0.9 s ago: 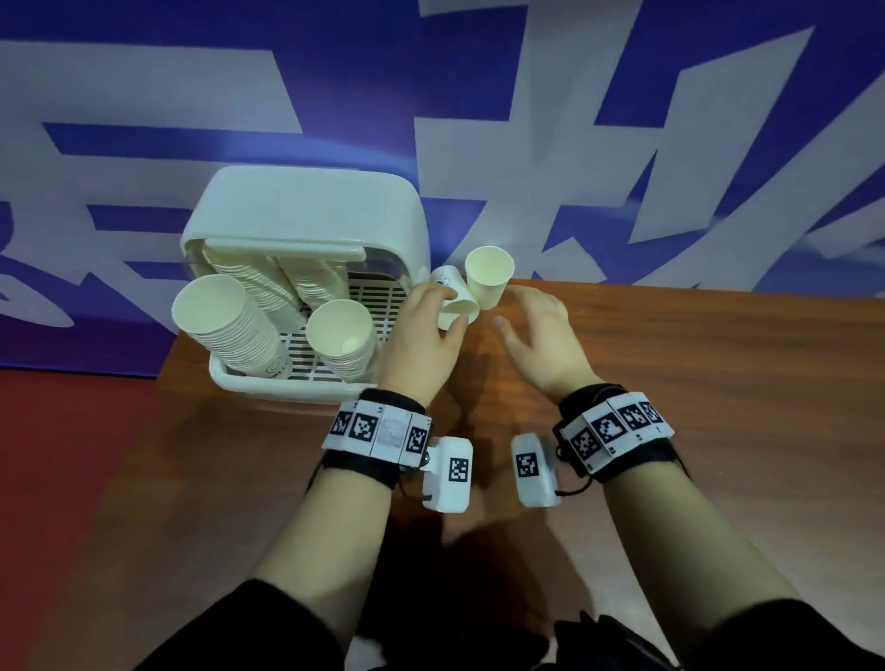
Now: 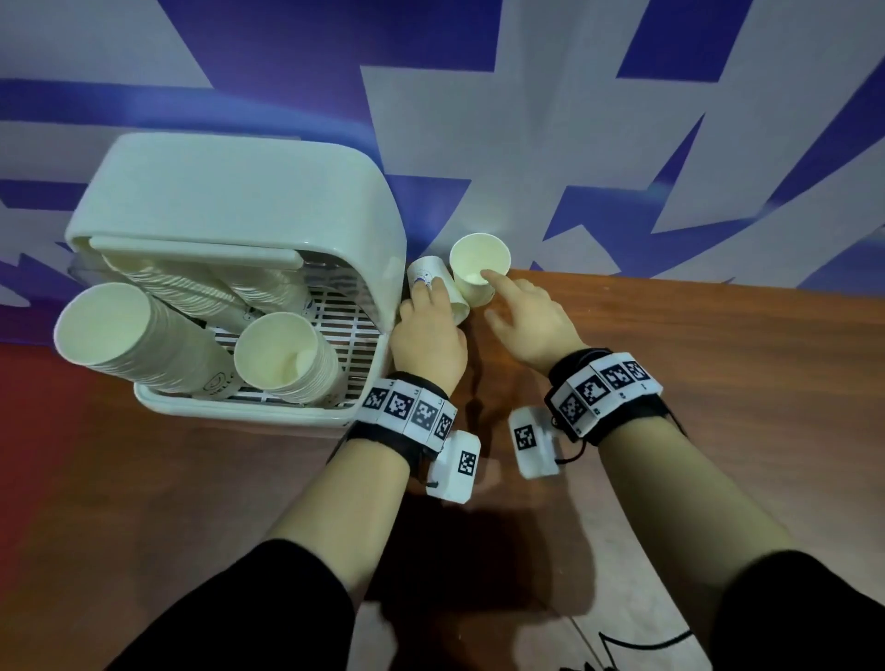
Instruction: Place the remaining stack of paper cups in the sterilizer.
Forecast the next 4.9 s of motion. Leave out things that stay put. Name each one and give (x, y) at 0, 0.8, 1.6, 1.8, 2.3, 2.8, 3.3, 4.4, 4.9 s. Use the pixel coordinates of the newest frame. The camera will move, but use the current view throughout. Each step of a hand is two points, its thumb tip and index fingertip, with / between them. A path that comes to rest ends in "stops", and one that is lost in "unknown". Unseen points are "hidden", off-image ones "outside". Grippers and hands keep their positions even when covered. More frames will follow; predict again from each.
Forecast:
white paper cup: (436, 284) (479, 322) (417, 387) (370, 381) (229, 349) (258, 348) hidden hidden hidden
white paper cup: (478, 267) (532, 300) (519, 315) (479, 303) (336, 273) (281, 294) (269, 308) hidden hidden
short stack of white paper cups: (290, 360) (290, 360) (290, 360) (290, 360) (290, 360) (290, 360) (290, 360) (289, 361) (262, 353)
left hand: (451, 323)/(432, 274) (449, 328)/(458, 293) (375, 373)/(382, 365) (322, 375)/(332, 364) (174, 346)/(190, 343) (215, 347)/(233, 332) (212, 328)/(246, 337) (239, 332)/(254, 315) (225, 363)/(217, 344)
right hand: (491, 309)/(487, 266) (527, 328)/(534, 322) (508, 366)/(515, 356) (473, 361)/(477, 351) (319, 352)/(332, 339) (268, 345)/(288, 347) (252, 343)/(274, 349) (283, 368)/(308, 310) (265, 340)/(262, 318)

